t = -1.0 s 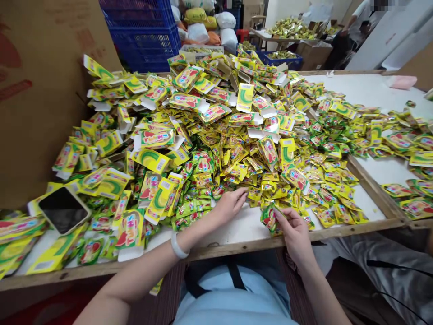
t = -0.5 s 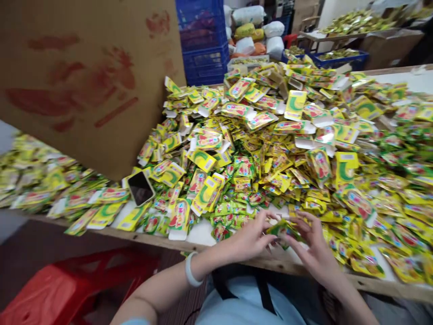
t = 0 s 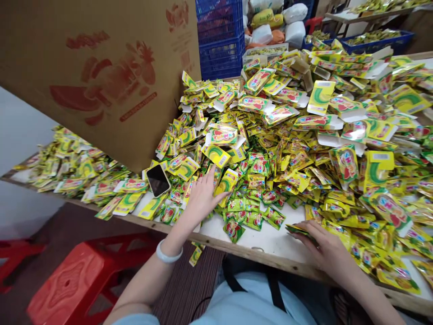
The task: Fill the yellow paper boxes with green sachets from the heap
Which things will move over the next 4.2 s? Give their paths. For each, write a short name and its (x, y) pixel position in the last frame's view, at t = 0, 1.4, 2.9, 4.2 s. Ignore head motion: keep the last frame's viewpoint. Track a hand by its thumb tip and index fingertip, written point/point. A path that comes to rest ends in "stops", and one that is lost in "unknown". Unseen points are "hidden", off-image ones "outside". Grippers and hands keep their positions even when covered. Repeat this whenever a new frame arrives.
yellow paper box: hidden (281, 225) (288, 255) hidden
bunch of green and yellow sachets: (298, 230) (351, 222) (304, 241) hidden
left hand: (227, 190)/(217, 165) (288, 238)/(296, 231) (319, 278)/(305, 267) (271, 208)/(283, 203)
right hand: (298, 236)/(292, 233) (334, 220)/(329, 220) (305, 248)/(298, 247) unknown

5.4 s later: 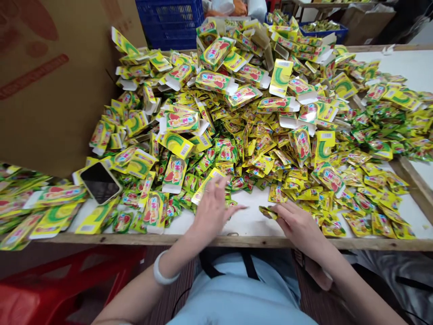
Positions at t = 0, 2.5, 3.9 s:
right hand: (273, 215)/(267, 221) (301, 202)/(297, 189) (284, 201)/(282, 196)

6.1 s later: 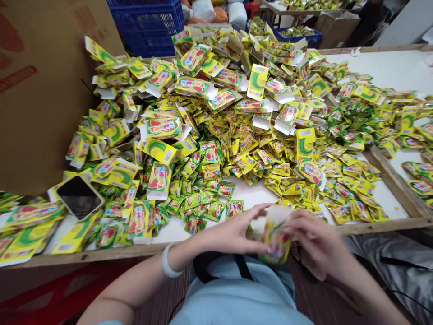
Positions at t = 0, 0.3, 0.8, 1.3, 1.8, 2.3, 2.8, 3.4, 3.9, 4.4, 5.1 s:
yellow paper box: (310, 172) (310, 172) (310, 172) (310, 172) (310, 172) (318, 167) (281, 176) (269, 209) (271, 226) (402, 187) (402, 187)
bunch of green and yellow sachets: hidden hidden (289, 199) (261, 191) (274, 199) (342, 205) (347, 199) (285, 209) hidden hidden hidden
left hand: (267, 248)/(271, 206) (237, 211)/(236, 200) (255, 191)/(255, 186) (265, 189)/(267, 186) (282, 195)/(283, 188) (336, 171)/(344, 168) (296, 181)/(298, 175) (286, 228)/(285, 216) (287, 249)/(288, 228) (268, 162)/(276, 156) (256, 220)/(247, 213)

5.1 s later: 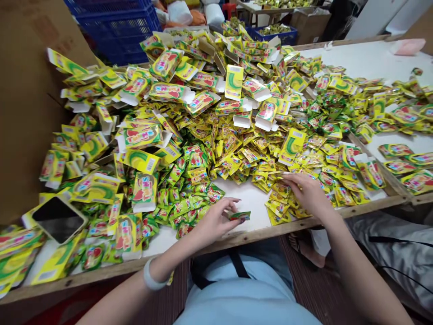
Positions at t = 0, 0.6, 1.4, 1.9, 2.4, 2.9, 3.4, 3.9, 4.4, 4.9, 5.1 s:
yellow paper box: (292, 146) (292, 146) (303, 143) (259, 193) (255, 210) (256, 215) (345, 121) stops
bunch of green and yellow sachets: (239, 216) (259, 194) (321, 189) (277, 182) hidden hidden hidden hidden hidden hidden hidden
bunch of green and yellow sachets: hidden hidden hidden hidden hidden hidden hidden (232, 191) (237, 189) (247, 197) (252, 203)
left hand: (245, 221)/(237, 215) (264, 201)/(261, 198) (286, 148)/(295, 144) (274, 220)/(265, 204) (263, 233)/(264, 210) (274, 241)/(268, 214) (213, 202)/(216, 187) (214, 186)/(219, 181) (231, 190)/(237, 187) (139, 149)/(128, 127) (156, 152)/(156, 135)
right hand: (288, 182)/(281, 181) (263, 191)/(262, 181) (313, 196)/(313, 193) (281, 186)/(279, 182) (270, 203)/(270, 211) (270, 217)/(262, 217) (256, 171)/(248, 148) (246, 180)/(243, 185) (237, 195)/(235, 179) (249, 201)/(245, 198) (251, 206)/(248, 201)

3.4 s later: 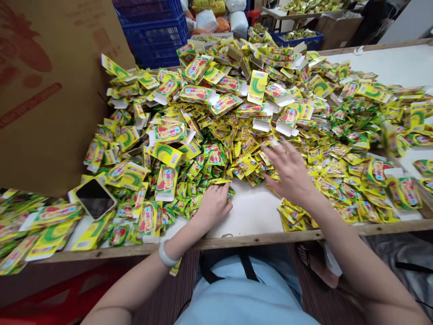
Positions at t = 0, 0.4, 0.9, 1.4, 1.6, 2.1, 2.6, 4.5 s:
yellow paper box: (170, 132) (170, 132) (170, 132) (169, 135) (176, 135) (229, 192) hidden (360, 167)
bunch of green and yellow sachets: hidden (248, 191) (254, 189) (262, 198) (266, 204) (256, 206) (262, 193) hidden
left hand: (227, 200)/(231, 186) (230, 184)/(234, 180) (248, 189)/(252, 187) (167, 144)/(159, 124) (180, 147)/(181, 132) (244, 203)/(241, 176) unknown
right hand: (273, 173)/(267, 150) (262, 181)/(259, 186) (254, 194)/(251, 179) (263, 202)/(260, 199) (265, 208)/(262, 202) (261, 208)/(257, 205) (263, 198)/(258, 195) (299, 195)/(296, 187)

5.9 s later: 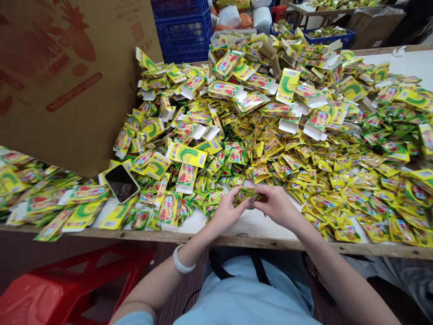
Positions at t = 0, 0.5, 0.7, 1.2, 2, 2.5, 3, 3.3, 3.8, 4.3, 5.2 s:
yellow paper box: (187, 154) (187, 154) (187, 156) (244, 184) (254, 215) (261, 225) hidden hidden hidden hidden hidden
yellow paper box: (209, 146) (209, 146) (209, 146) (209, 146) (209, 146) (209, 146) (209, 146) (209, 146) (209, 146) (206, 148) (249, 201)
bunch of green and yellow sachets: (248, 196) (262, 195) (267, 195) (255, 200) (266, 207) hidden hidden hidden hidden hidden hidden
bunch of green and yellow sachets: hidden hidden hidden hidden hidden hidden hidden (268, 169) (249, 206) (273, 201) (292, 211)
left hand: (253, 196)/(253, 194) (201, 168)/(194, 162) (172, 153)/(163, 154) (224, 174)/(233, 165) (273, 237)/(259, 225) (276, 255)/(277, 229) (233, 194)/(244, 188) (231, 184)/(235, 182) (256, 216)/(257, 189) (206, 157)/(199, 140) (261, 199)/(260, 193)
right hand: (246, 202)/(253, 206) (257, 199)/(256, 199) (267, 199)/(265, 196) (257, 201)/(249, 200) (269, 205)/(257, 208) (271, 230)/(262, 239) (305, 183)/(298, 167) (272, 172)/(267, 177) (256, 199)/(250, 191) (275, 203)/(269, 202) (282, 220)/(274, 216)

